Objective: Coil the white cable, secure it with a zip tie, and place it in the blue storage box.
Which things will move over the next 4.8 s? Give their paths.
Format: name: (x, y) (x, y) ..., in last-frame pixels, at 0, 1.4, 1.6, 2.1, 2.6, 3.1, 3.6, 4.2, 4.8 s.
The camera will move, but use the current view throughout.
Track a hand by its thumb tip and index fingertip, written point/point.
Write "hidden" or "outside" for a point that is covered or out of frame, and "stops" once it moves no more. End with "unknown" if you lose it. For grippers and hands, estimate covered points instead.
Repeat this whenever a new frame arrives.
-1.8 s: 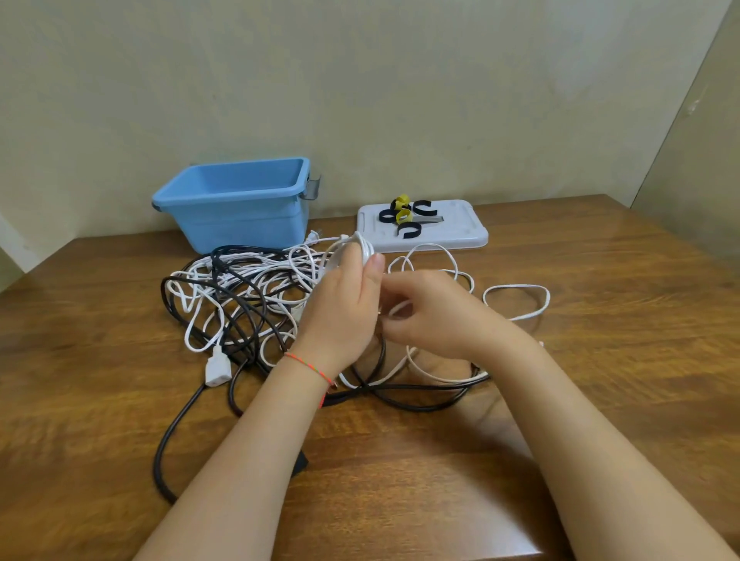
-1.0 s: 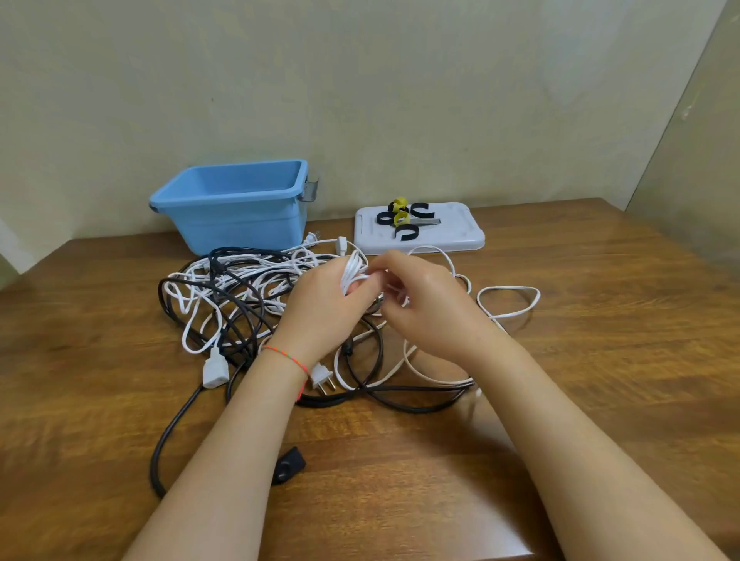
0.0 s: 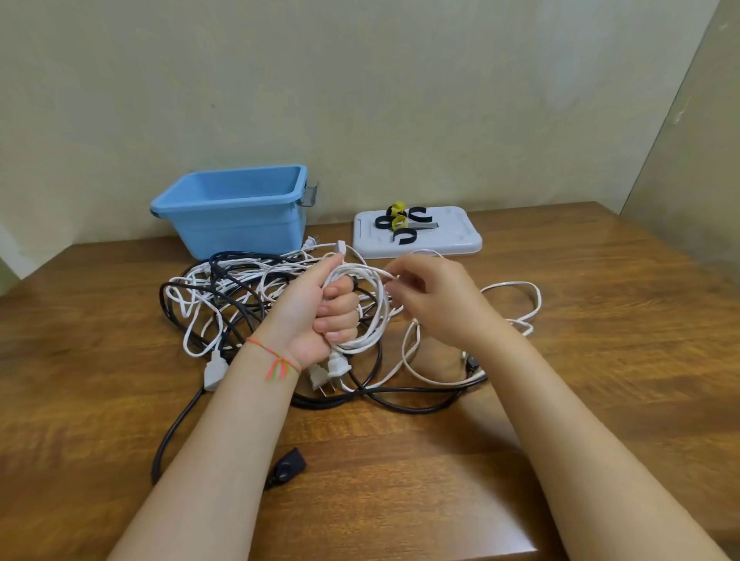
white extension cable: (363, 305) (364, 266) (357, 251) (272, 270) (348, 283) (281, 244) (326, 315) (329, 241) (359, 235)
left hand: (340, 251)/(324, 291) (386, 270)/(368, 284) (386, 272)/(348, 274) (294, 230)/(265, 262) (346, 210)/(282, 255) (236, 185)/(246, 209) (379, 226)/(377, 267) (297, 180)/(312, 204) (374, 232)/(357, 269)
right hand: (390, 282)/(381, 282) (388, 297)/(405, 295) (422, 268)/(440, 277) (491, 224)/(504, 223) (383, 224)/(388, 249) (416, 269)/(423, 286) (364, 253)/(380, 281) (372, 297)/(376, 318) (390, 280)/(386, 289)

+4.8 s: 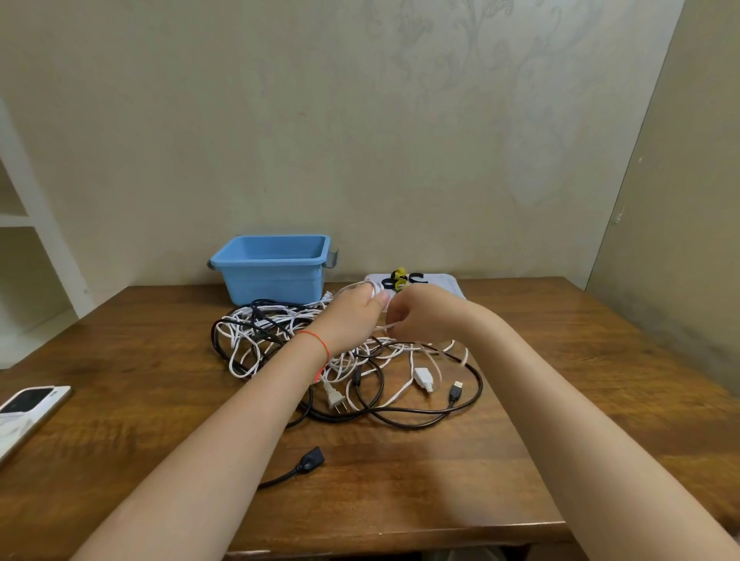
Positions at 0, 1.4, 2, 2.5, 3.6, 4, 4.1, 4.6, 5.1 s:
white extension cable: (375, 291) (384, 327) (356, 314) (347, 284) (369, 294) (384, 295) (386, 299) (389, 310) (388, 319)
left hand: (385, 290)/(372, 314) (378, 277)/(369, 311) (330, 272)/(325, 292) (364, 278)/(362, 310) (334, 252)/(338, 297) (350, 266)/(367, 296) (353, 272)/(371, 295) (377, 270)/(387, 296) (380, 279)/(387, 299)
right hand: (394, 324)/(391, 330) (371, 263)/(378, 298) (384, 314)/(377, 333) (371, 331)/(379, 339) (363, 297)/(354, 322) (395, 288)/(390, 308) (394, 289)/(391, 309) (398, 300)/(399, 313) (422, 280)/(416, 286)

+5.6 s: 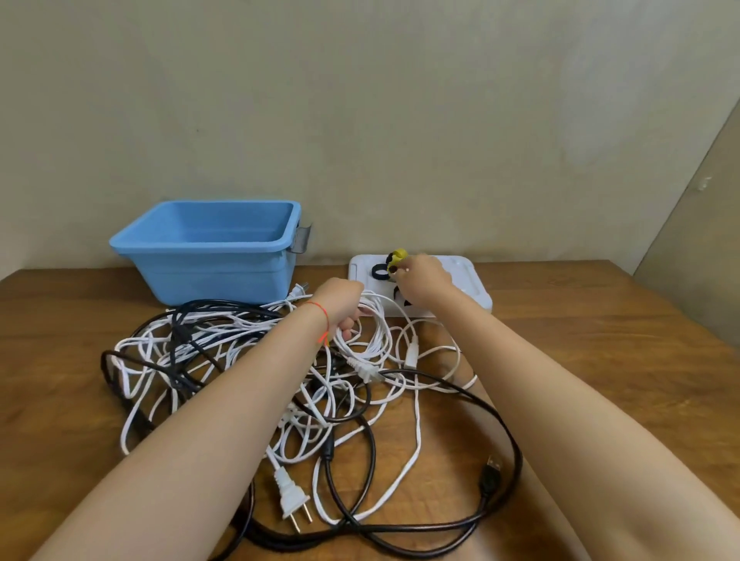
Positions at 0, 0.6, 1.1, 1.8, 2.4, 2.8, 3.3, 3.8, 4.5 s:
white extension cable: (367, 333) (424, 452) (398, 447) (392, 458) (384, 451) (383, 462) (387, 456) (389, 450) (397, 455)
yellow cable tie: (395, 273) (440, 284) (417, 372) (434, 379) (418, 411) (407, 434) (408, 423) (408, 413) (413, 401)
left hand: (356, 288)/(361, 300) (434, 376)/(422, 405) (384, 373)/(387, 375) (397, 390)/(396, 401) (376, 386)/(382, 396) (375, 393)/(381, 409) (374, 390)/(380, 412) (392, 385)/(401, 401) (397, 395)/(413, 382)
right hand: (407, 268)/(398, 271) (442, 299)/(433, 303) (418, 369)/(403, 381) (464, 347)/(458, 346) (398, 451)/(380, 451) (390, 428)/(373, 421) (399, 415)/(394, 391) (391, 414)/(428, 418) (426, 380)/(433, 371)

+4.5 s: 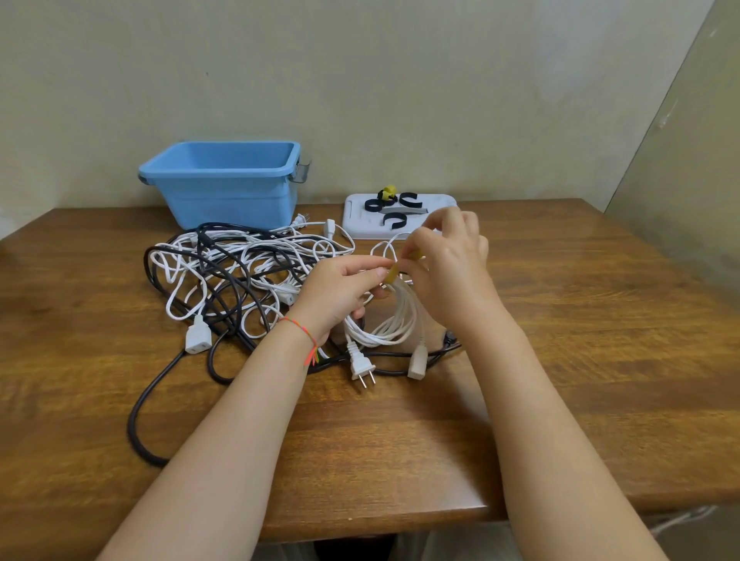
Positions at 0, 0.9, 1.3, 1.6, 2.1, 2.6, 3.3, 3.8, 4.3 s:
yellow cable tie: (392, 273) (381, 246) (388, 232) (387, 237) (396, 247) (393, 264) (398, 250) (400, 267) (398, 283)
left hand: (380, 270)/(393, 262) (382, 268)/(392, 271) (386, 275)/(392, 275) (385, 276)/(389, 276) (385, 272)/(387, 270) (389, 273)/(387, 270) (387, 279)/(386, 274) (399, 285)/(391, 275) (396, 276)/(382, 267)
right hand: (402, 259)/(408, 252) (379, 253)/(372, 255) (384, 256)/(378, 248) (390, 256)/(381, 247) (385, 254)/(399, 247) (394, 267)/(388, 267) (389, 265)/(397, 263) (393, 276)/(382, 281) (396, 253)/(390, 286)

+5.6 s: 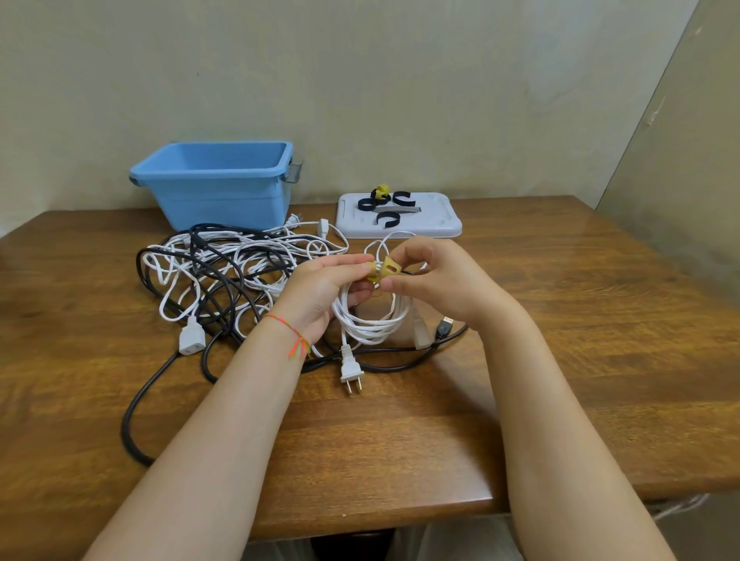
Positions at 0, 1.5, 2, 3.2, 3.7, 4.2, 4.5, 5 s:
white extension cable: (371, 310) (398, 260) (338, 119) (206, 167) stops
yellow cable tie: (384, 271) (414, 227) (374, 100) hidden hidden hidden hidden hidden
white extension cable: hidden hidden hidden hidden (296, 275) (316, 172) (369, 155) (420, 244)
left hand: (368, 271)/(374, 263) (404, 222)/(398, 207) (329, 138)/(369, 157) (188, 143)/(199, 153) (256, 209)/(262, 225) (317, 173)/(324, 170) (305, 224)/(300, 241) (386, 208)/(373, 225)
right hand: (380, 282)/(382, 275) (413, 218)/(392, 235) (382, 95)/(359, 111) (254, 134)/(253, 138) (292, 257)/(313, 247) (325, 109)/(316, 124) (480, 59)/(468, 55) (456, 172)/(443, 183)

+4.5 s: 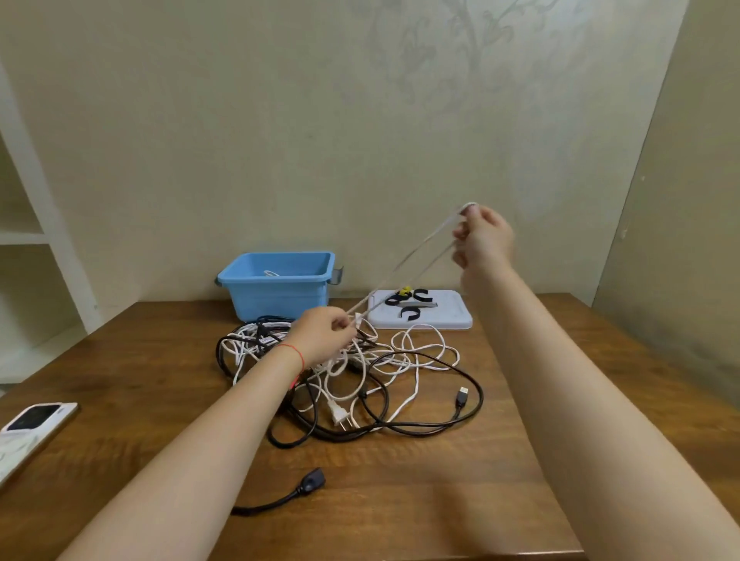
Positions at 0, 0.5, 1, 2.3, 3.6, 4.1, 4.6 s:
white extension cable: (399, 275) (437, 338) (445, 341) (455, 362) (456, 366) (410, 357) (398, 344)
left hand: (352, 322)/(347, 335) (411, 311)/(401, 323) (436, 321)/(405, 327) (388, 347)/(383, 361) (384, 360)/(385, 371) (375, 346)/(381, 350) (370, 355)/(362, 334)
right hand: (472, 220)/(464, 220) (462, 286)/(453, 293) (445, 271)/(452, 298) (494, 308)/(495, 310) (390, 351)/(384, 349) (421, 341)/(415, 334) (400, 332)/(396, 332)

